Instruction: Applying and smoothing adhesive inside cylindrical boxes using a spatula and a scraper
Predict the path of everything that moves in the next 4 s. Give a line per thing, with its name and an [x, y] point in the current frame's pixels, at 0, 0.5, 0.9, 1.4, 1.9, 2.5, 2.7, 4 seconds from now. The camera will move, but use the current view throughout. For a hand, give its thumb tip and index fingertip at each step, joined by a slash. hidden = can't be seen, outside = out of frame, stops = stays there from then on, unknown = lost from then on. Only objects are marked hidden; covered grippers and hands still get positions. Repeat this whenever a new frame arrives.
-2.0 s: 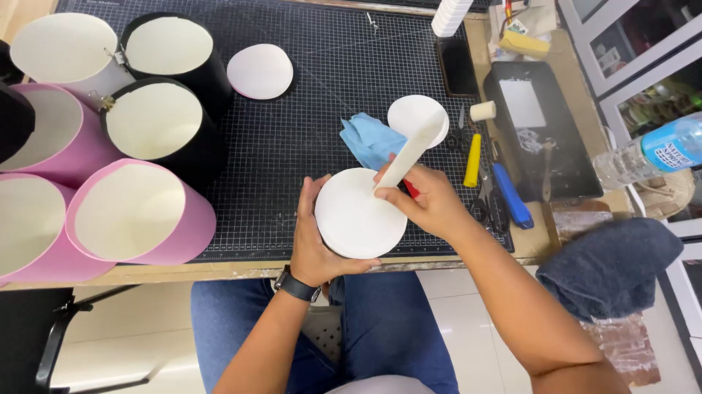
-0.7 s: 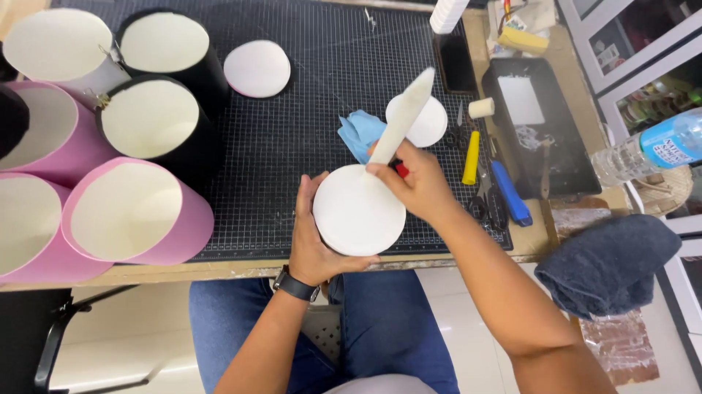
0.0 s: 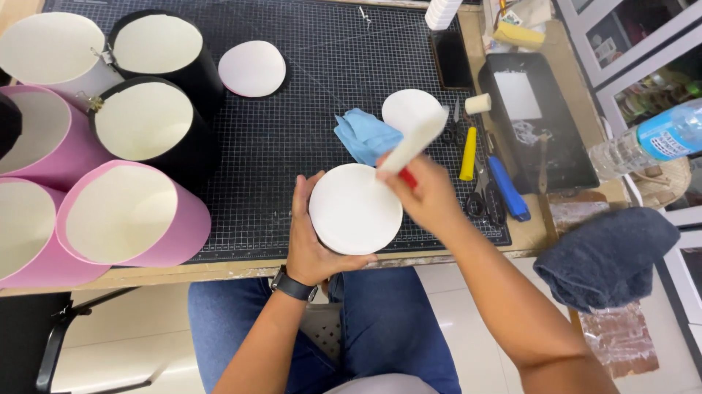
long white spatula: [414, 142] [429, 146] [405, 149] stops
red plastic scraper: [408, 178] [408, 178] [406, 175] [275, 207] hidden hidden hidden hidden
left hand: [372, 261]/[292, 175] [369, 266]/[279, 181] [371, 274]/[278, 187] [367, 258]/[280, 190] [378, 263]/[297, 168] stops
right hand: [382, 176]/[380, 162] [429, 168]/[439, 154] [400, 185]/[408, 166] [363, 184]/[348, 177] [373, 191]/[360, 176] [373, 182]/[366, 165] [382, 168]/[380, 149] [370, 179]/[367, 165]

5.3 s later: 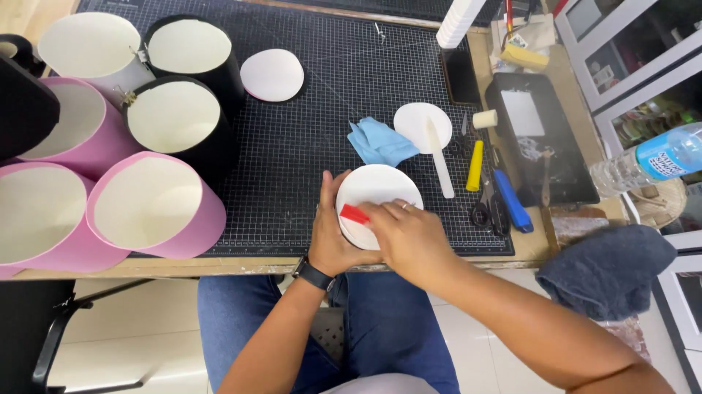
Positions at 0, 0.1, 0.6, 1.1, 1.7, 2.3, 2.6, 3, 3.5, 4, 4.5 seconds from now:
white cylindrical box: [378, 208] [377, 210] [370, 206] [363, 212] [362, 215] [361, 215] [359, 216] [358, 215] [358, 215] [361, 215] [363, 211]
red plastic scraper: [355, 214] [381, 176] [414, 167] [359, 167] [333, 178] [334, 174] [318, 186] [303, 198] [292, 213] [335, 195] [346, 232]
left hand: [390, 258]/[319, 173] [388, 258]/[319, 172] [388, 251]/[308, 197] [379, 277]/[297, 181] [381, 261]/[297, 180] [379, 261]/[297, 181] [379, 263]/[296, 181] [380, 263]/[295, 182] [381, 264]/[297, 181] [380, 262]/[297, 181] [379, 259]/[298, 180]
right hand: [369, 220]/[359, 212] [392, 181]/[385, 167] [417, 162]/[411, 153] [381, 178]/[378, 165] [372, 183]/[364, 170] [365, 177]/[356, 165] [354, 189]/[344, 177] [344, 192]/[332, 181] [336, 202]/[323, 196] [365, 197]/[351, 183] [361, 232]/[351, 218]

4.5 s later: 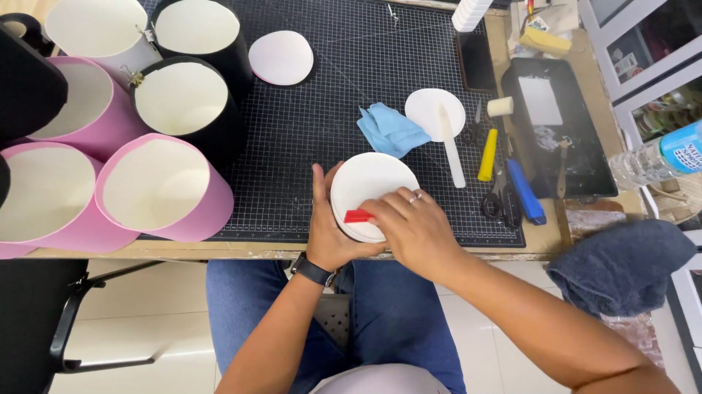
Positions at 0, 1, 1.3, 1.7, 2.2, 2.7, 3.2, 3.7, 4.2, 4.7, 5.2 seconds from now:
long white spatula: [451, 146] [451, 146] [451, 146] [453, 145] [485, 125] [405, 175] [402, 173] [396, 190] [385, 211] [360, 222] [315, 254]
red plastic scraper: [359, 217] [371, 161] [432, 154] [424, 183] stops
left hand: [388, 246]/[308, 165] [389, 249]/[309, 164] [391, 249]/[302, 174] [393, 251]/[302, 176] [395, 253]/[306, 178] [392, 236]/[311, 175] [388, 239]/[321, 176] [389, 239]/[324, 176] stops
right hand: [372, 219]/[362, 205] [369, 161]/[364, 145] [431, 152]/[436, 149] [445, 170]/[456, 161] [475, 159]/[477, 154] [386, 224]/[390, 211] [393, 217]/[396, 198] [389, 221]/[390, 206] [386, 224]/[388, 208] [381, 224]/[384, 211] [373, 225]/[373, 214]

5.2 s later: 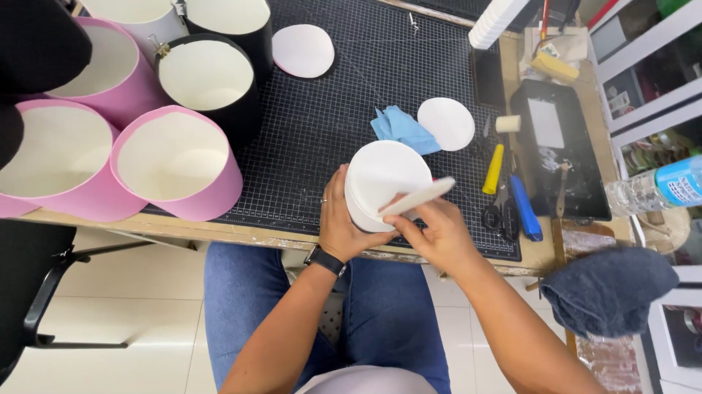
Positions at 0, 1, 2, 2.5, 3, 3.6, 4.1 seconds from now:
long white spatula: [418, 197] [390, 163] [382, 128] [377, 113] [377, 141] [340, 130] [342, 124]
right hand: [387, 218]/[388, 207] [370, 190]/[365, 181] [369, 166]/[365, 153] [363, 160]/[369, 150] [361, 180]/[365, 171] [353, 172]/[351, 160] [353, 166]/[349, 151]

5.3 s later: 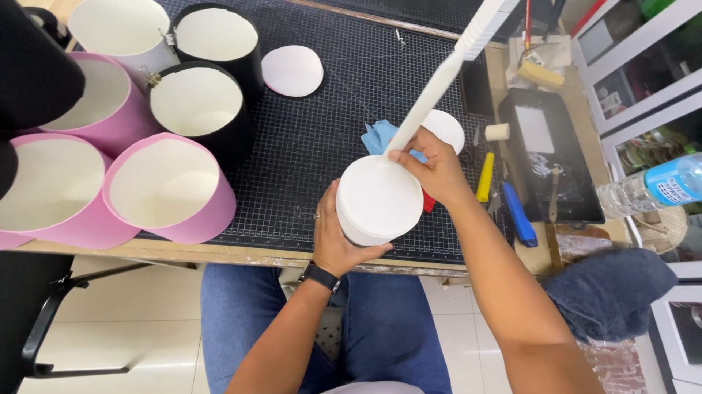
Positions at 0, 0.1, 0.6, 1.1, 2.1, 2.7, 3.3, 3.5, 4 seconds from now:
long white spatula: [423, 105] [430, 105] [463, 124] [472, 170] [442, 194] [442, 189] [410, 221] [412, 211] [407, 215]
right hand: [391, 153]/[395, 142] [395, 155]/[402, 148] [422, 169]/[427, 163] [427, 207]/[425, 196] [405, 223]/[401, 214] [400, 221]/[401, 207] [385, 235]/[386, 227] [385, 232]/[385, 227] [379, 231]/[380, 223]

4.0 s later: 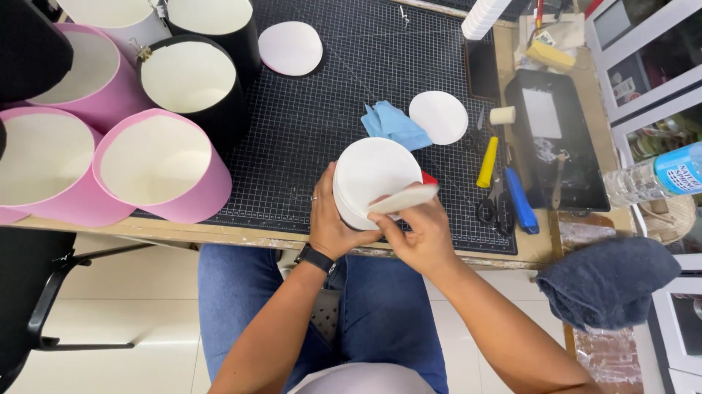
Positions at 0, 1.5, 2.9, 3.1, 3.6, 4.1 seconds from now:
long white spatula: [404, 199] [421, 114] [361, 128] [372, 115] [375, 87] [431, 74]
right hand: [375, 215]/[375, 207] [389, 158]/[393, 158] [344, 171]/[355, 171] [357, 162]/[367, 161] [356, 143]/[370, 144] [391, 130]/[403, 129]

